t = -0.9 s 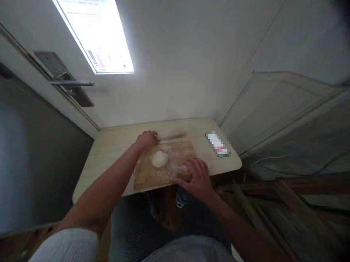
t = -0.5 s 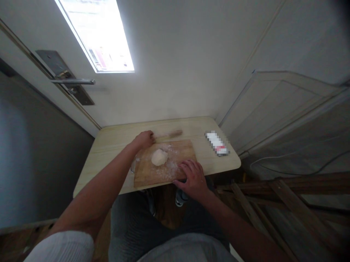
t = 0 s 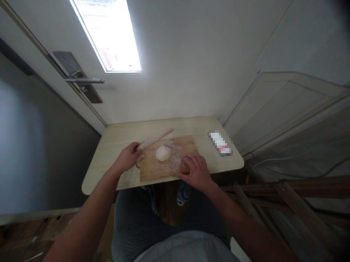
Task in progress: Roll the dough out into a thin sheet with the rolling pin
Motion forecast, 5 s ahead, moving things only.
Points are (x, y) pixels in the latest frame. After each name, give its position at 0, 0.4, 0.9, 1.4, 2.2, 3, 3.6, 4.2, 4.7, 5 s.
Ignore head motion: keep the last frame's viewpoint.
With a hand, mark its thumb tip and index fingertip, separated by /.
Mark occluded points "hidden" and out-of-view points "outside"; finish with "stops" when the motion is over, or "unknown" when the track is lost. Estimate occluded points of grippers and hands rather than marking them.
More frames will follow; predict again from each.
wooden rolling pin: (155, 139) (168, 146) (169, 150) (170, 152) (169, 149) (169, 150) (169, 154) (170, 155) (170, 159) (171, 160)
left hand: (141, 150)/(142, 148) (151, 155)/(152, 151) (158, 156)/(159, 147) (159, 157)/(161, 148) (162, 142)/(161, 140) (161, 143)/(160, 139) (162, 147)/(162, 143) (160, 146)/(159, 142) (160, 150)/(160, 147) (161, 151)/(160, 147)
right hand: (179, 174)/(182, 162) (180, 153)/(184, 139) (180, 154)/(181, 147) (180, 155)/(181, 149) (177, 153)/(181, 148) (175, 148)/(184, 148) (176, 152)/(184, 153) (177, 153)/(185, 153) (178, 157)/(186, 157) (179, 158)/(186, 158)

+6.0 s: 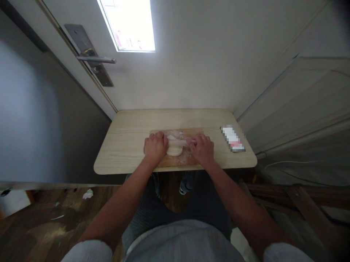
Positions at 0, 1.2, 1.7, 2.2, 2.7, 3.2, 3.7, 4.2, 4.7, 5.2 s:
wooden rolling pin: (178, 143) (177, 144) (181, 143) (181, 143) (176, 144) (176, 141) (176, 136) (177, 140) (179, 149) (194, 138)
left hand: (165, 137)/(163, 139) (171, 129)/(171, 130) (175, 128)/(176, 128) (174, 125)/(171, 127) (168, 137)/(166, 137) (168, 134)/(168, 129) (168, 127)/(168, 125) (170, 132)/(169, 127) (172, 146)/(169, 135) (180, 154)/(174, 135)
right hand: (187, 140)/(193, 143) (182, 150)/(187, 152) (186, 147)/(192, 151) (189, 143)/(194, 149) (184, 139)/(191, 139) (184, 133)/(185, 129) (183, 127)/(184, 122) (183, 133)/(184, 130) (185, 153)/(188, 145) (200, 149)/(203, 149)

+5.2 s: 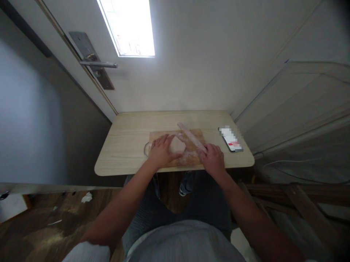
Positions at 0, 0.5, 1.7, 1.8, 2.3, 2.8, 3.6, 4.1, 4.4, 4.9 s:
wooden rolling pin: (193, 138) (191, 139) (183, 148) (182, 147) (175, 147) (176, 147) (173, 145) (170, 141) (174, 145) (179, 151)
left hand: (180, 154)/(173, 136) (180, 154)/(179, 139) (173, 139)/(172, 136) (173, 142)/(171, 140) (173, 155)/(172, 156) (172, 151)/(170, 143) (165, 141)/(164, 136) (160, 134)/(158, 130) (166, 140)/(165, 135) (171, 148)/(172, 140)
right hand: (199, 149)/(202, 149) (197, 151)/(200, 150) (193, 151)/(194, 146) (191, 147)/(192, 143) (183, 135)/(183, 134) (184, 137)/(182, 132) (179, 132)/(178, 125) (176, 127)/(176, 120) (181, 134)/(183, 128) (189, 152)/(192, 144)

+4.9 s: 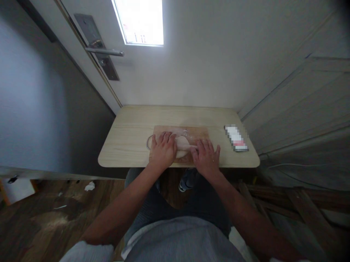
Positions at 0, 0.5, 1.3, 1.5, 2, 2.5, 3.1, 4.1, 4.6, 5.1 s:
wooden rolling pin: (183, 147) (185, 139) (185, 142) (186, 146) (181, 146) (189, 138) (189, 136) (186, 138) stops
left hand: (175, 143)/(176, 135) (179, 130)/(179, 125) (180, 136)/(180, 129) (180, 144)/(179, 134) (179, 150)/(176, 138) (171, 140)/(166, 130) (181, 144)/(178, 144) (176, 152)/(177, 144) (176, 135)/(175, 128) (179, 130)/(179, 125)
right hand: (193, 149)/(196, 140) (193, 136)/(195, 131) (194, 141)/(196, 137) (194, 147)/(197, 139) (190, 142)/(192, 135) (195, 144)/(197, 143) (194, 146)/(198, 144) (194, 147)/(196, 144) (194, 148)/(194, 142) (192, 139)/(194, 134)

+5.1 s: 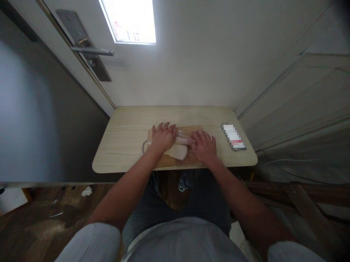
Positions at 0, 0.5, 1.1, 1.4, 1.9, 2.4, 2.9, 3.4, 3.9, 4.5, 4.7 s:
wooden rolling pin: (182, 140) (182, 137) (182, 145) (179, 142) (178, 137) (177, 134) (179, 141) (181, 146) (183, 140) (182, 136) (192, 134)
left hand: (175, 131)/(175, 126) (175, 127)/(175, 122) (175, 147)/(174, 137) (174, 141)/(172, 132) (171, 131)/(170, 126) (170, 127)/(170, 123) (172, 137)/(171, 131) (174, 145)/(173, 135) (178, 133)/(178, 127) (164, 126)/(165, 120) (171, 136)/(171, 134)
right hand: (190, 140)/(192, 135) (190, 133)/(193, 127) (190, 147)/(194, 137) (187, 140)/(190, 133) (184, 131)/(187, 125) (184, 126)/(186, 121) (186, 139)/(189, 132) (189, 157)/(194, 144) (190, 147)/(195, 136) (191, 145)/(194, 142) (197, 144)/(200, 143)

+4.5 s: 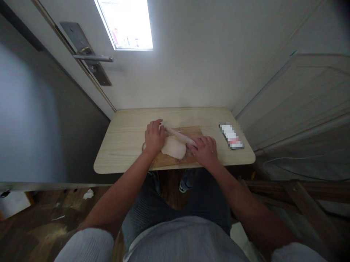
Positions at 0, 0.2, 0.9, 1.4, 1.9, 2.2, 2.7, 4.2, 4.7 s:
wooden rolling pin: (181, 137) (190, 134) (191, 136) (195, 135) (181, 143) (179, 142) (178, 144) (180, 136) (181, 139)
left hand: (163, 127)/(164, 121) (171, 137)/(170, 135) (175, 141)/(175, 140) (170, 135)/(170, 134) (164, 150)/(164, 142) (165, 135)/(165, 133) (172, 141)/(171, 138) (174, 128)/(175, 126) (175, 132)/(175, 129)
right hand: (190, 145)/(193, 142) (196, 144)/(198, 143) (196, 147)/(198, 147) (199, 147)/(200, 147) (190, 150)/(191, 147) (188, 149)/(187, 142) (184, 147)/(189, 144) (190, 130)/(191, 126) (189, 135)/(192, 130)

